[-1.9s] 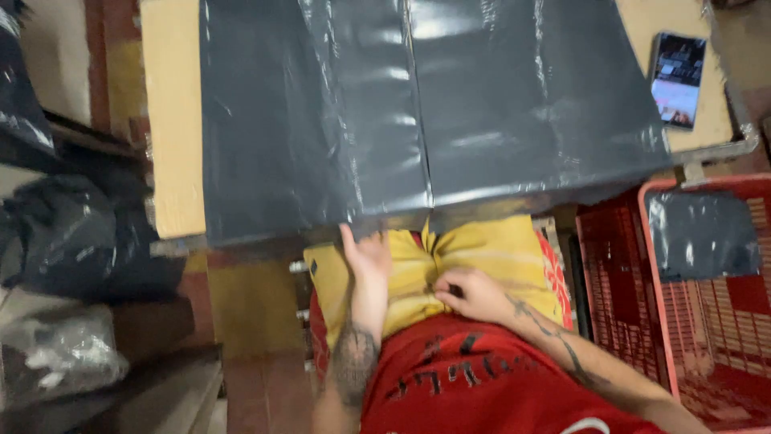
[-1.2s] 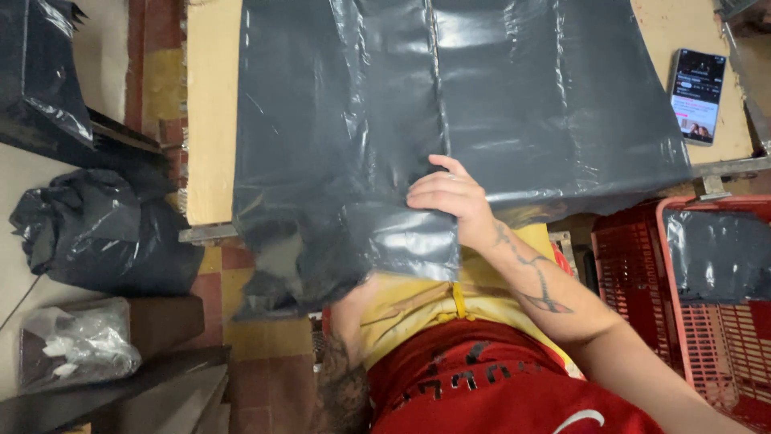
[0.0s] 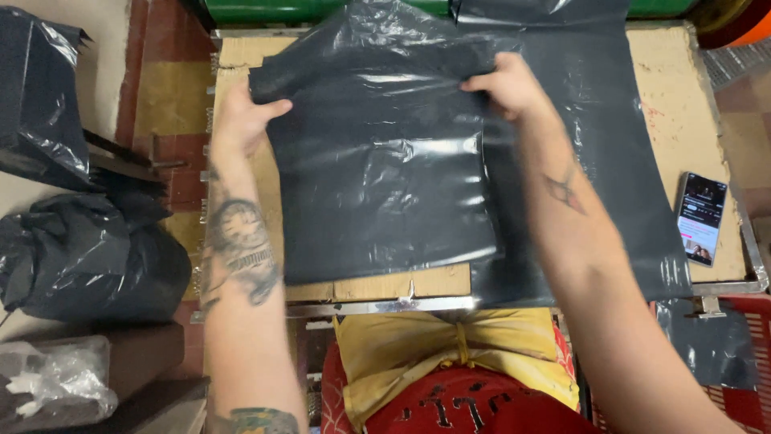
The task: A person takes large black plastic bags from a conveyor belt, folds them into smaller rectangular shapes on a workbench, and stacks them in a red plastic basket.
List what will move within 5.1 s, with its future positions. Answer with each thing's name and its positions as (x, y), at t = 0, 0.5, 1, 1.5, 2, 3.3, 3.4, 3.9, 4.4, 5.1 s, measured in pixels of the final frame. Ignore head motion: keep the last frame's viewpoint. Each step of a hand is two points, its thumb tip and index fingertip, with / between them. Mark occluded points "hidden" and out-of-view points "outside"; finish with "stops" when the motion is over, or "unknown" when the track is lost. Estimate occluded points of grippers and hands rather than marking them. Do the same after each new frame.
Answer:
black plastic bag: (383, 151) (390, 205) (392, 200) (428, 195) (444, 214) (344, 222) stops
black plastic bag: (578, 139) (578, 139) (578, 139) (578, 139) (578, 139) (578, 207) (569, 245) (498, 175) (499, 168) (505, 175)
left hand: (293, 112)/(281, 86) (303, 195)/(318, 193) (344, 247)/(285, 220) (444, 277)/(450, 259) (440, 233)/(398, 205) (639, 333)/(649, 331) (624, 374)/(640, 375) (450, 123)/(438, 118) (478, 96)/(442, 85) (445, 120)/(468, 125)
right hand: (459, 84)/(464, 77) (475, 182)/(454, 176) (338, 169)/(367, 128) (480, 142)/(481, 135) (422, 189)/(406, 155) (769, 383)/(737, 344) outside (624, 124)/(624, 121) (615, 115)/(619, 99) (658, 184)/(628, 158)

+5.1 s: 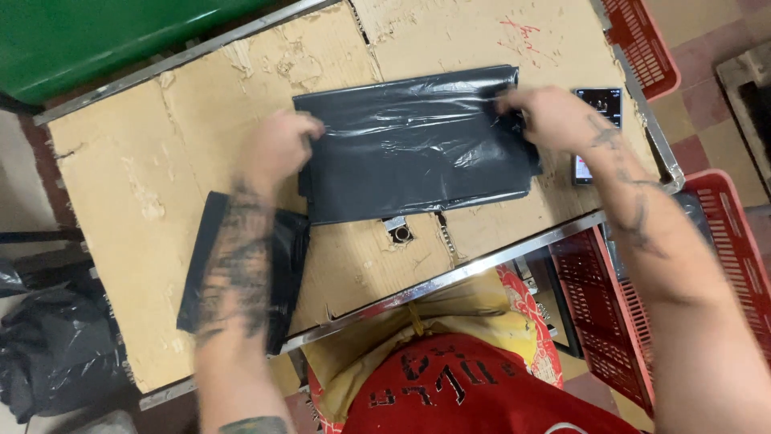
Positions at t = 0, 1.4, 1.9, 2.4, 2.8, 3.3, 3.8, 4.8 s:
black plastic bag: (247, 271) (247, 271) (247, 271) (247, 271) (247, 271) (258, 277) (363, 219) (667, 239)
black plastic bag: (413, 145) (449, 163) (399, 168) (250, 275) (238, 281) (255, 273) (363, 227) (678, 236)
left hand: (293, 141)/(322, 134) (464, 194)/(417, 158) (328, 236)/(317, 212) (225, 301)/(163, 282) (248, 319)/(164, 309) (235, 261)/(213, 243) (342, 280)/(314, 265) (327, 228)/(319, 216)
right hand: (536, 127)/(500, 108) (421, 132)/(410, 96) (419, 152)/(425, 119) (239, 256)/(198, 242) (230, 280)/(198, 221) (224, 252)/(204, 203) (378, 242)/(391, 199) (691, 250)/(704, 261)

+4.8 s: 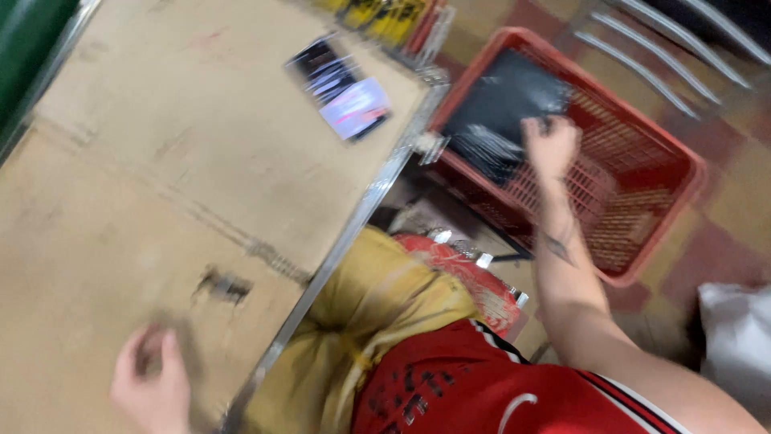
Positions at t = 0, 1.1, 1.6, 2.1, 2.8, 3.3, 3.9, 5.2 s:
black plastic bag: (506, 115) (479, 152) stops
left hand: (167, 335)/(150, 330) (122, 314)/(97, 305) (115, 320)/(100, 310) (112, 321)/(101, 312) (112, 322)/(105, 313) (106, 326)/(93, 318) (101, 325)/(90, 318) (114, 323)/(97, 315)
right hand: (528, 118)/(546, 118) (169, 248)/(165, 185) (172, 238)/(164, 181) (185, 233)/(166, 179) (183, 235)/(166, 183) (168, 242)/(161, 188) (169, 235)/(161, 184) (167, 236)/(159, 163)

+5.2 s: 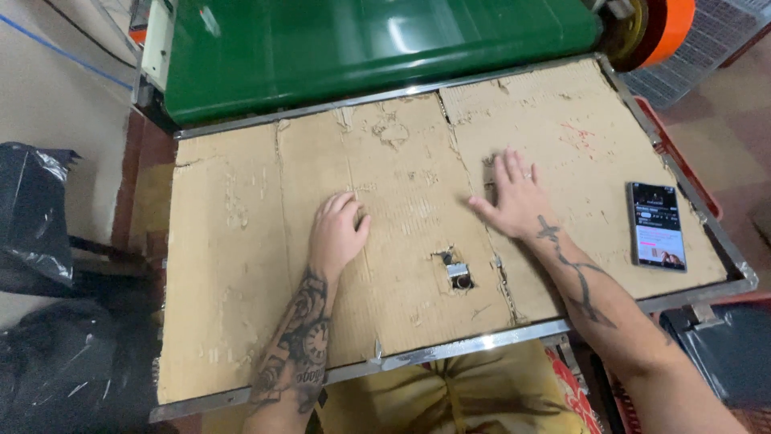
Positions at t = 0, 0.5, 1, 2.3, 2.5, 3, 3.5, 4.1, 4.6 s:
left hand: (367, 219)/(361, 206) (368, 217)/(362, 206) (367, 219)/(362, 207) (368, 218)/(362, 208) (368, 219)/(362, 208) (368, 220)/(362, 208) (367, 219)/(362, 207) (355, 147)/(353, 151) (275, 103)/(299, 105)
right hand: (465, 201)/(496, 161) (465, 213)/(493, 173) (467, 213)/(492, 175) (473, 211)/(492, 178) (471, 191)/(494, 179) (479, 192)/(491, 178) (479, 193)/(490, 178) (454, 123)/(457, 118) (461, 69)/(458, 71)

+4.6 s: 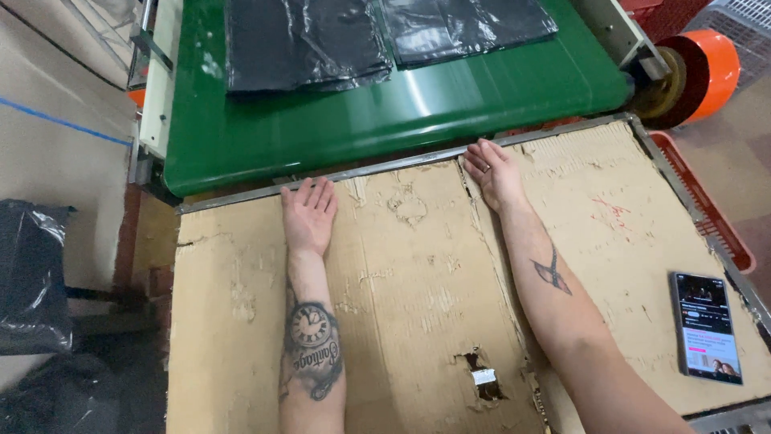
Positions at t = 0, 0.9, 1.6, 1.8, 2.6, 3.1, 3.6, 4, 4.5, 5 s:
black plastic bag: (307, 42) (327, 335) (366, 328) (364, 318) (363, 367) (368, 352) (404, 379) (409, 366) (298, 401) (298, 401)
black plastic bag: (464, 27) (464, 27) (464, 27) (464, 27) (464, 27) (464, 27) (464, 27) (464, 27) (507, 225) (471, 207)
left hand: (285, 185)/(309, 178) outside (257, 307)/(249, 306) (264, 284)/(253, 278) (369, 357)/(354, 323) outside outside (388, 413)/(348, 387) (529, 351)/(533, 303) (514, 273)/(527, 258)
right hand: (482, 140)/(478, 139) (459, 353)/(502, 310) (432, 243)/(442, 238) (409, 235)/(426, 224) (391, 351)/(376, 312) (301, 339)/(317, 299) (469, 323)/(458, 293) (384, 363)/(354, 331) (674, 398)/(706, 383) (707, 390)/(742, 347)

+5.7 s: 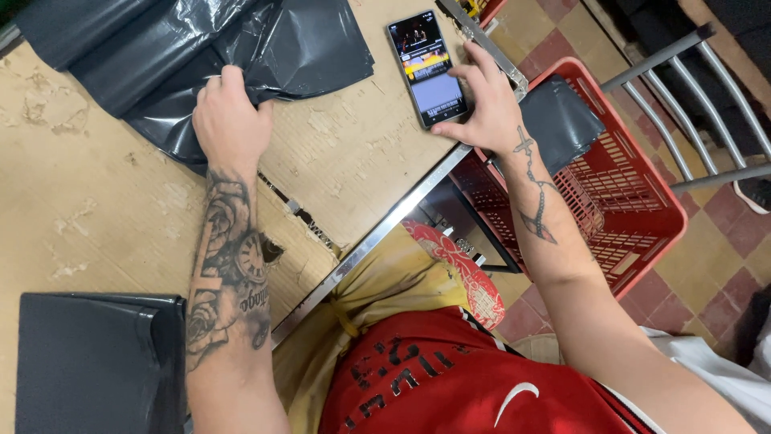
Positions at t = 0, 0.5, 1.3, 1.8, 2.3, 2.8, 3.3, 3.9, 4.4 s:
black plastic bag: (205, 60) (197, 60) (310, 337) (263, 158) (216, 106) (261, 175) (270, 175) (306, 180) (314, 166)
left hand: (266, 101)/(239, 90) (256, 110)/(241, 107) outside (80, 149)/(69, 130) (40, 94)/(13, 66) (165, 222)/(187, 207) (235, 234)/(142, 233) (345, 233)/(342, 224) (343, 215)/(292, 198)
right hand: (431, 131)/(451, 67) (404, 149)/(403, 121) (522, 204)/(521, 191) (325, 35)/(343, 52) outside (370, 121)/(329, 117) (210, 157)/(217, 94) (353, 78)/(344, 68) (279, 139)/(242, 97)

